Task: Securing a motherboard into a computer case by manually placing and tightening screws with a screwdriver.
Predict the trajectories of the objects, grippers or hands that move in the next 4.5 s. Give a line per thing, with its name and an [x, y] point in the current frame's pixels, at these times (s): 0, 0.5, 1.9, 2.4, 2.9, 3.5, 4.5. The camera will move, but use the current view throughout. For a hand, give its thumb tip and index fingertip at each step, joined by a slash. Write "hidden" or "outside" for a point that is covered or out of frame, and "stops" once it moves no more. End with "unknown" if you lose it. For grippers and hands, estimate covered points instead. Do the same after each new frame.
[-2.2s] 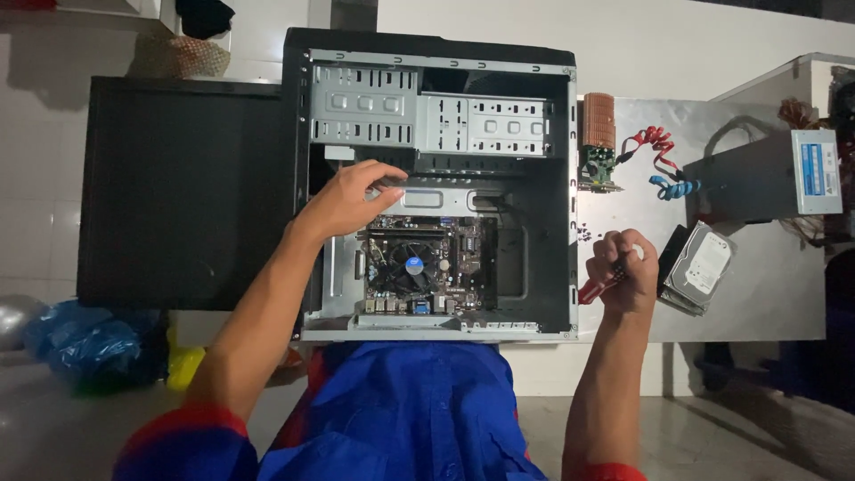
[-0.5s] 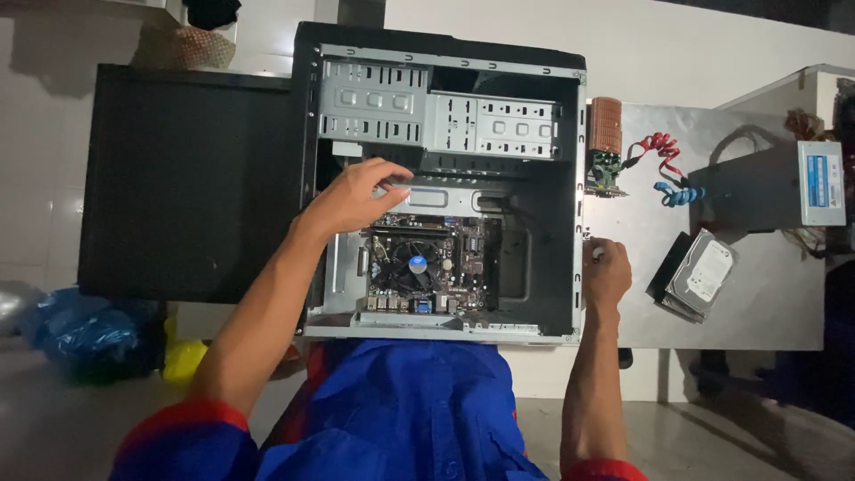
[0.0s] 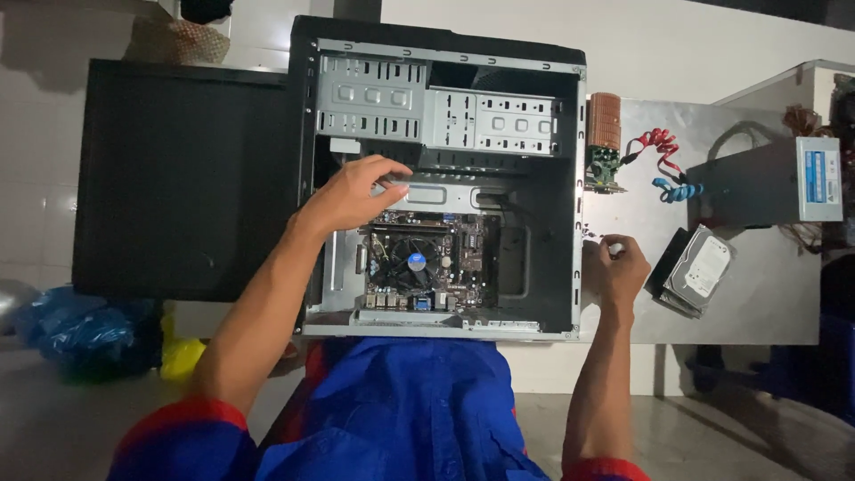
red and white screwdriver: [612, 251] [614, 276] [659, 233] [603, 251] [602, 247] [594, 237] [600, 264]
right hand: [602, 243]/[607, 238] [619, 234]/[631, 228] [633, 220]/[636, 219] [592, 244]/[594, 240] [593, 239]/[594, 236] [587, 228]/[587, 225] [632, 227]/[623, 226]

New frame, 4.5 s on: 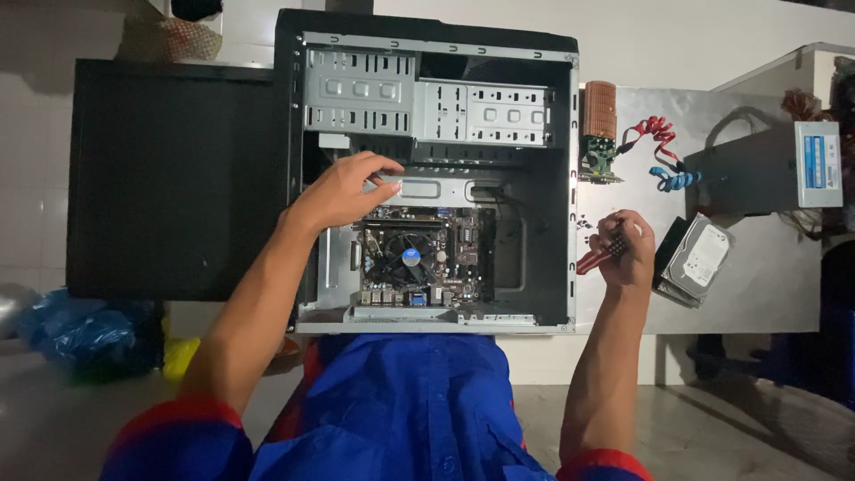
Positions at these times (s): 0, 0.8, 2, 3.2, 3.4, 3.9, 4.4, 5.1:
red and white screwdriver: [597, 255] hidden hidden hidden hidden hidden hidden [679, 220]
graphics card with copper heatsink: [600, 132] [600, 132] [633, 138] [616, 139] stops
silver hard drive: [699, 254] [699, 254] [699, 254] [703, 255] [708, 261] [717, 263] [709, 266] [709, 266]
left hand: [398, 185]/[399, 171] [397, 186]/[401, 173] [394, 184]/[397, 171] [394, 186]/[398, 172] [395, 185]/[398, 172] [395, 189]/[400, 173] [397, 185]/[399, 170] [421, 193]/[432, 182]
right hand: [628, 217]/[619, 217] [615, 218]/[631, 210] [631, 180]/[632, 181] [662, 274]/[711, 289] [667, 279]/[703, 292] [675, 261]/[688, 265] [665, 245]/[666, 244] [660, 199]/[665, 191]

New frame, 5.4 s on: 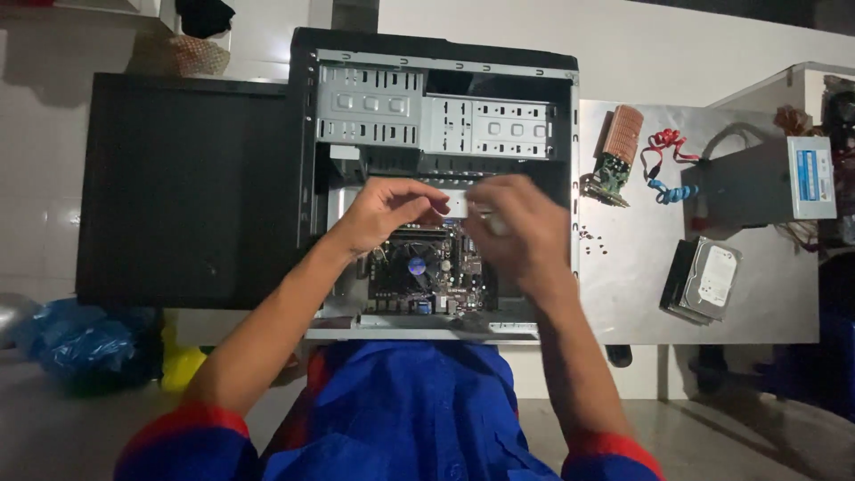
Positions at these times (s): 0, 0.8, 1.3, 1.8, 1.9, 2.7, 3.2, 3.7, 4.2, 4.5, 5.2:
red and white screwdriver: [493, 223] [465, 218] [525, 168] [506, 167] [505, 166] [490, 165] [470, 164] [473, 163] [482, 161] [477, 163] [465, 162]
small screw: hidden [425, 204] [418, 177] [414, 175] [414, 174] [403, 163] [391, 154] [393, 152] [397, 151] [395, 151] [384, 140]
left hand: [431, 202]/[447, 195] [428, 206]/[430, 202] [410, 173]/[413, 165] [409, 173]/[413, 168] [408, 173]/[413, 166] [396, 163]/[401, 162] [385, 155]/[391, 152] [388, 155]/[393, 150] [389, 149]/[394, 145] [387, 150]/[393, 145] [377, 139]/[382, 133]
right hand: [465, 209]/[466, 197] [426, 211]/[427, 204] [577, 153]/[579, 139] [572, 159]/[567, 144] [573, 158]/[565, 143] [545, 164]/[548, 154] [521, 173]/[523, 159] [516, 166]/[523, 158] [528, 162]/[534, 153] [524, 168]/[530, 157] [474, 183]/[500, 156]

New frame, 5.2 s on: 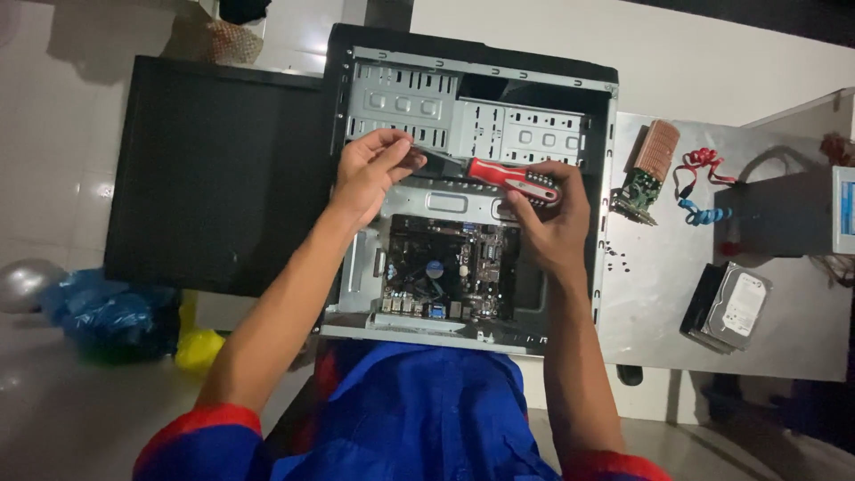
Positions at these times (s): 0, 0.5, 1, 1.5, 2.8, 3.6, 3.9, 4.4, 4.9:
red and white screwdriver: [494, 174] [489, 173] [488, 174] [485, 173] [409, 274] [402, 279] [390, 276] hidden hidden
left hand: [406, 143]/[411, 137] [403, 141]/[408, 135] [403, 143]/[410, 137] [406, 143]/[415, 140] [336, 115]/[381, 119] [336, 115]/[380, 119] [339, 115]/[381, 121] [353, 124]/[388, 129] [355, 253]/[375, 236]
right hand: [503, 195]/[531, 169] [506, 185]/[526, 168] [511, 184]/[526, 170] [510, 182]/[522, 169] [407, 288]/[407, 268] [403, 292]/[399, 273] [393, 297]/[387, 286] [362, 299]/[390, 278] [380, 310]/[380, 290]

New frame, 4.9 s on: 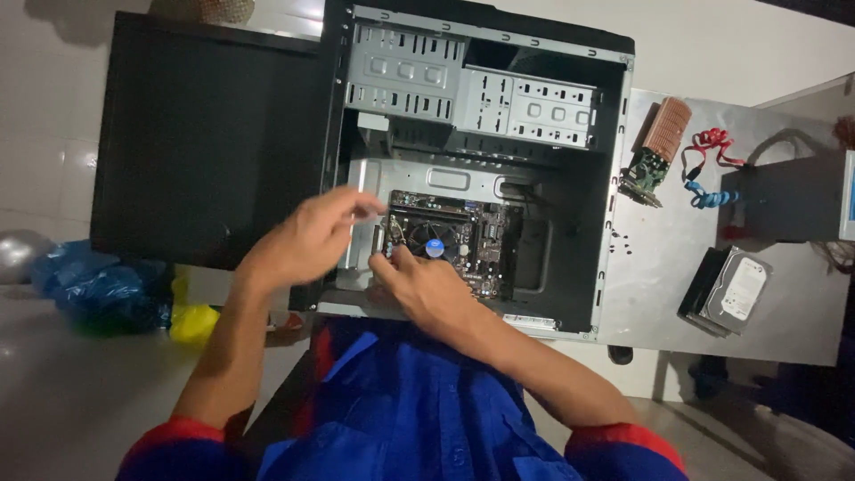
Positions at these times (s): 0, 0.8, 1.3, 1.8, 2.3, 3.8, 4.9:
left hand: [359, 228]/[380, 211] [386, 291]/[393, 247] [379, 303]/[387, 250] [378, 304]/[388, 255] [381, 305]/[389, 257] [387, 302]/[392, 248] [387, 286]/[389, 253]
right hand: [383, 287]/[383, 267] [391, 282]/[395, 271] [389, 287]/[402, 276] [380, 289]/[400, 278] [382, 282]/[392, 277] [384, 279]/[397, 272] [380, 286]/[375, 288]

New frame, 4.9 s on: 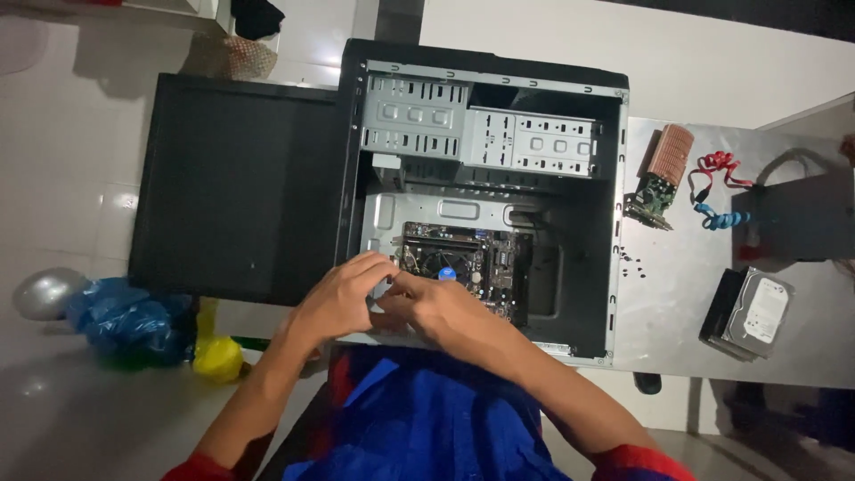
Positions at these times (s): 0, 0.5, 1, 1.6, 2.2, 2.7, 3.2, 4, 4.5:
graphics card with copper heatsink: [661, 175] [661, 175] [661, 175] [661, 175] [661, 175] [661, 175] [693, 167] [645, 174] [641, 178]
silver hard drive: [759, 310] [759, 310] [759, 310] [757, 299] [735, 301] stops
grey power supply with blue label: [806, 220] [806, 220] [806, 220] [806, 220] [806, 220] [806, 220] [806, 220] [806, 220] [830, 213]
left hand: [401, 314]/[402, 282] [382, 304]/[397, 280] [403, 318]/[402, 286] stops
right hand: [394, 314]/[389, 316] [391, 308]/[386, 302] [793, 284]/outside [731, 300]/[783, 315] [688, 307]/[742, 322] [646, 233]/[694, 226] [693, 204]/[696, 199] [634, 224]/[638, 210] [824, 239]/[825, 221]

